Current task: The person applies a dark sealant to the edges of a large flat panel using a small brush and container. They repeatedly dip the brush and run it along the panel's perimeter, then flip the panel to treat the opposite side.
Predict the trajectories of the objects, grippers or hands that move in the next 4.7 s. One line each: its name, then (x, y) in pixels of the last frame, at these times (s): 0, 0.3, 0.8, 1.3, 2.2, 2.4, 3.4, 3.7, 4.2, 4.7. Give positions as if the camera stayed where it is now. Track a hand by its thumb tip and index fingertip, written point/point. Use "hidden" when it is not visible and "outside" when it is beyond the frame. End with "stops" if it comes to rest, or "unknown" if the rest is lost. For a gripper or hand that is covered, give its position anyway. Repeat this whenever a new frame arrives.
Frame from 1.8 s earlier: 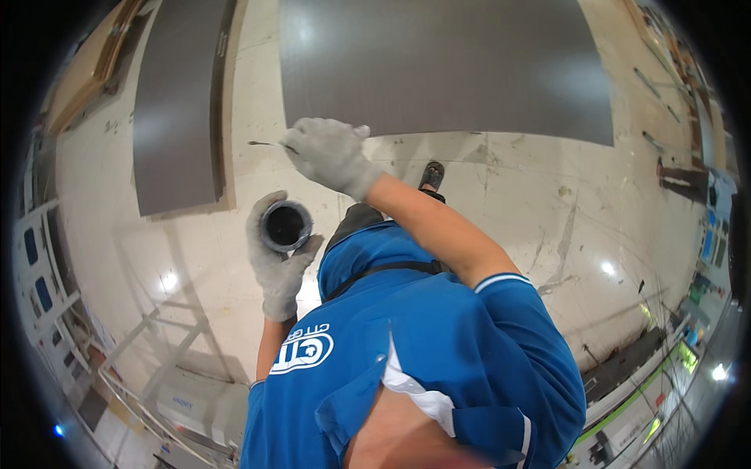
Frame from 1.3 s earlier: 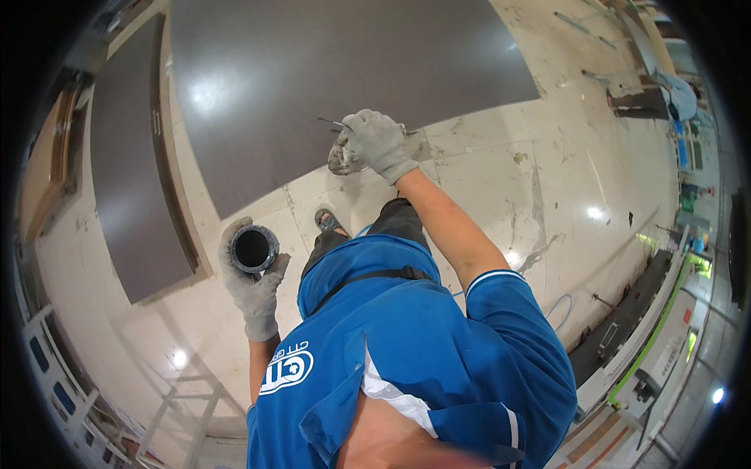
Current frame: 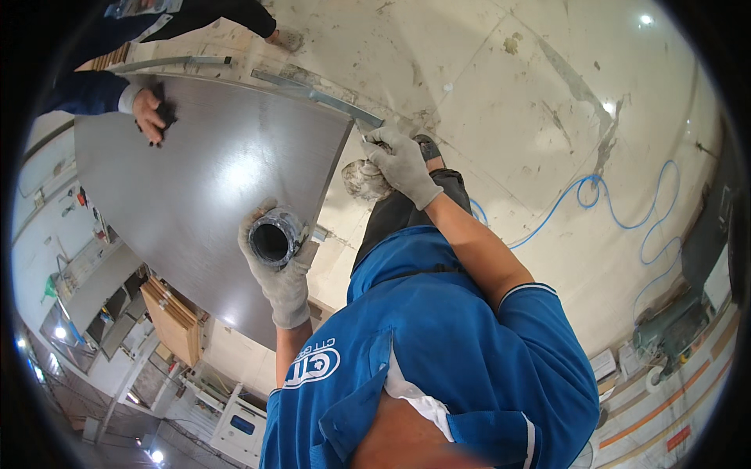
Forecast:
small round container of dark sealant: (275, 238) (268, 226) (263, 232) (260, 236) (369, 257) (413, 261) (443, 242) (425, 229) (425, 230) (445, 211)
small thin brush: (367, 138) (360, 140) (379, 132) (390, 119) (370, 101) (364, 93) (358, 86) (357, 83) (340, 91) (319, 101)
stained white rag: (365, 179) (361, 182) (390, 169) (409, 160) (400, 89) (394, 83) (386, 81) (386, 72) hidden (320, 58)
left hand: (317, 242)/(259, 210) (309, 228)/(256, 196) (302, 236)/(251, 201) (295, 240)/(249, 209) (388, 218)/(342, 258) (431, 223)/(387, 263) (446, 199)/(414, 257) (436, 190)/(401, 244) (431, 185)/(395, 243) (446, 167)/(424, 229)
right hand: (367, 148)/(369, 140) (362, 156)/(364, 151) (387, 149)/(387, 140) (400, 130)/(405, 123) (381, 90)/(376, 88) (373, 86)/(370, 84) (385, 93)/(369, 105) (364, 85)/(354, 88) unknown

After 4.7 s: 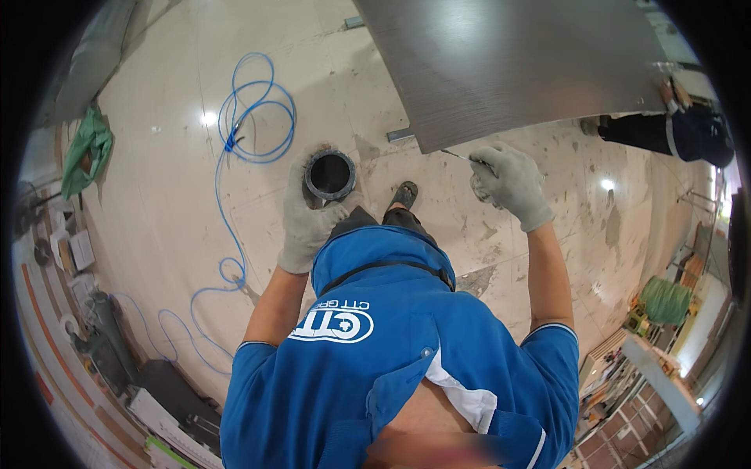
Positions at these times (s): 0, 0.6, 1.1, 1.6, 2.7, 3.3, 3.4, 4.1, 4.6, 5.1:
small round container of dark sealant: (330, 175) (325, 175) (320, 175) (320, 179) (309, 180) (365, 162) (364, 161) (341, 102) (329, 90) (323, 85)
small thin brush: (462, 157) (445, 141) (450, 145) (418, 94) (457, 99) (461, 115) (453, 97) (415, 76) (409, 51) (407, 44)
stained white rag: (483, 188) (518, 137) (481, 171) (460, 131) (470, 153) (483, 150) (478, 132) (455, 102) (449, 76) (446, 59)
right hand: (478, 164)/(478, 159) (456, 139)/(458, 138) (457, 143)/(458, 145) (436, 89)/(433, 89) (465, 103)/(467, 100) (476, 122)/(476, 118) (470, 102)/(469, 99) (432, 71)/(432, 69) (429, 50)/(430, 51) (426, 43)/(427, 43)

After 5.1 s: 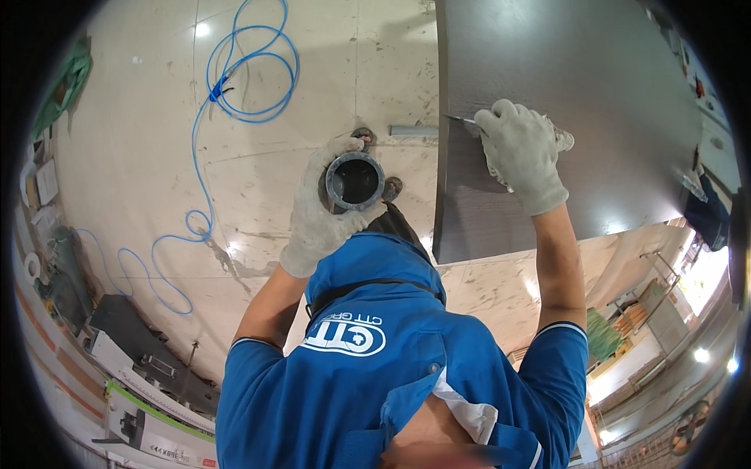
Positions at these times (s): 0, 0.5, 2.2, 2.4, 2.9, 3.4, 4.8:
small round container of dark sealant: (354, 182) (343, 183) (407, 291) (408, 288) (400, 284) (394, 282) (458, 273)
small thin brush: (465, 120) (482, 70) (450, 236) (435, 241) (424, 244) (471, 243) (506, 237)
stained white rag: (498, 166) (503, 115) (436, 268) (429, 268) (418, 270) (451, 257) (477, 255)
left hand: (387, 212)/(351, 141) (375, 208)/(340, 148) (422, 302)/(411, 264) (421, 302)/(413, 262) (414, 299)/(406, 256) (409, 298)/(403, 253) (461, 289)/(471, 247)
right hand: (487, 132)/(487, 132) (489, 71)/(491, 69) (446, 248)/(448, 244) (437, 251)/(438, 246) (424, 254)/(425, 247) (468, 244)/(470, 237) (496, 234)/(497, 231)

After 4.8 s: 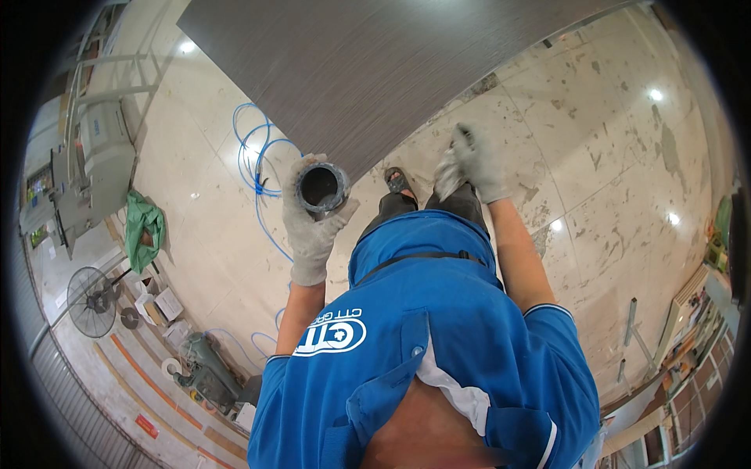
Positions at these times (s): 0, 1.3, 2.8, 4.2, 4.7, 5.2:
small round container of dark sealant: (322, 189) (325, 193) (395, 176) (368, 191) (329, 192) (328, 193)
small thin brush: (464, 132) (444, 148) (409, 193) (440, 177) (433, 146) (437, 139)
stained white rag: (447, 172) (437, 174) (442, 212) (449, 212) (448, 191) (448, 183)
left hand: (358, 204)/(311, 160) (362, 209)/(319, 165) (404, 192)/(387, 148) (384, 204)/(357, 166) (352, 201)/(316, 171) (351, 202)/(313, 172)
right hand: (446, 137)/(448, 134) (432, 154)/(432, 148) (427, 194)/(430, 186) (440, 183)/(443, 181) (442, 159)/(446, 156) (443, 152)/(447, 148)

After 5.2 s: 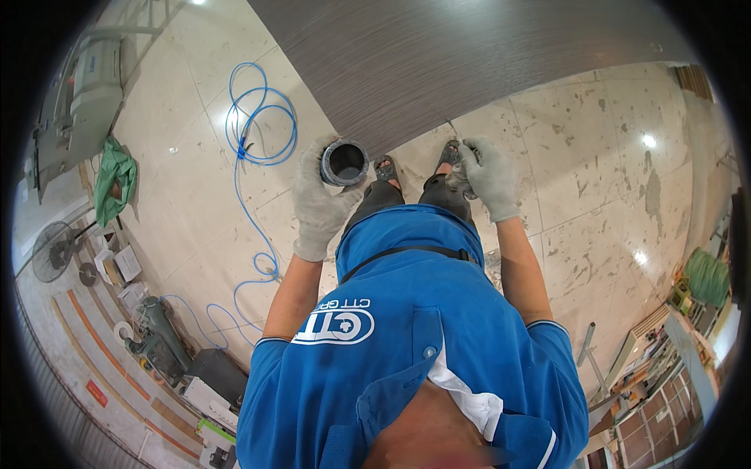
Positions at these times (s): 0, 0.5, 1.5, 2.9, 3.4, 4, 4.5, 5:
small round container of dark sealant: (344, 163) (336, 164) (383, 145) (420, 118) (432, 115) (437, 115) (422, 116) (322, 180)
small thin brush: (458, 135) (487, 136) (535, 114) (555, 86) (563, 94) (555, 80) (591, 71) (472, 119)
stained white rag: (459, 179) (471, 168) (525, 136) (541, 120) (559, 116) (550, 119) (581, 102) (474, 153)
left hand: (365, 178)/(334, 137) (361, 178)/(328, 139) (409, 164)/(377, 115) (443, 147)/(420, 86) (452, 145)/(434, 83) (455, 144)/(436, 83) (451, 145)/(417, 87) (357, 191)/(309, 154)
right hand: (462, 148)/(464, 146) (479, 138)/(478, 135) (523, 116)/(522, 115) (546, 96)/(546, 94) (562, 92)/(562, 91) (566, 88)/(565, 81) (591, 78)/(590, 78) (473, 129)/(473, 123)

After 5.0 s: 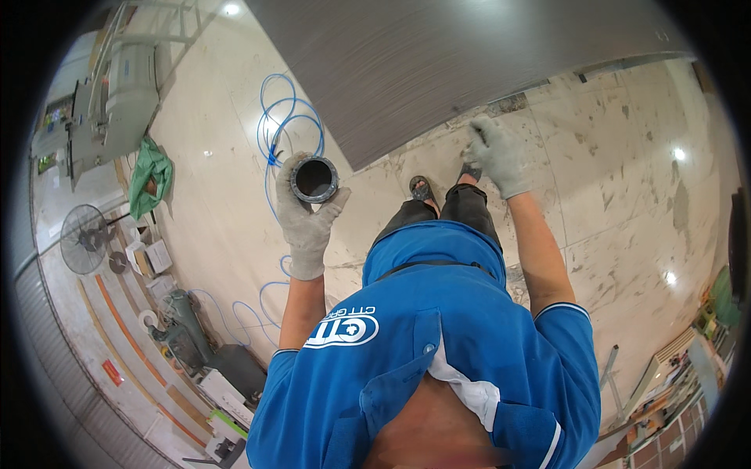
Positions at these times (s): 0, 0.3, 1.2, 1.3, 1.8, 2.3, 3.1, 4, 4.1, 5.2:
small round container of dark sealant: (315, 179) (285, 216) (435, 101) (484, 86) (565, 45) (553, 28) (589, 20) (613, 16) (614, 15) (630, 21)
small thin brush: (469, 123) (345, 170) (606, 45) (647, 63) (601, 92) (592, 89) (627, 82) (652, 73) (647, 73) (656, 60)
stained white rag: (473, 157) (386, 213) (585, 64) (624, 69) (601, 113) (597, 111) (625, 92) (647, 82) (648, 88) (659, 78)
left hand: (346, 190)/(303, 156) (317, 222)/(274, 197) (470, 122)/(424, 75) (510, 108)/(470, 55) (592, 77)/(553, 25) (571, 55)/(546, 7) (611, 52)/(578, 2) (632, 45)/outside (632, 45)/outside (645, 51)/(618, 4)
right hand: (470, 133)/(471, 127) (359, 174)/(360, 166) (603, 44)/(603, 45) (641, 58)/(640, 58) (604, 97)/(603, 95) (599, 95)/(598, 91) (626, 79)/(625, 76) (645, 74)/(644, 69) (646, 74)/(645, 69) (663, 65)/(660, 64)

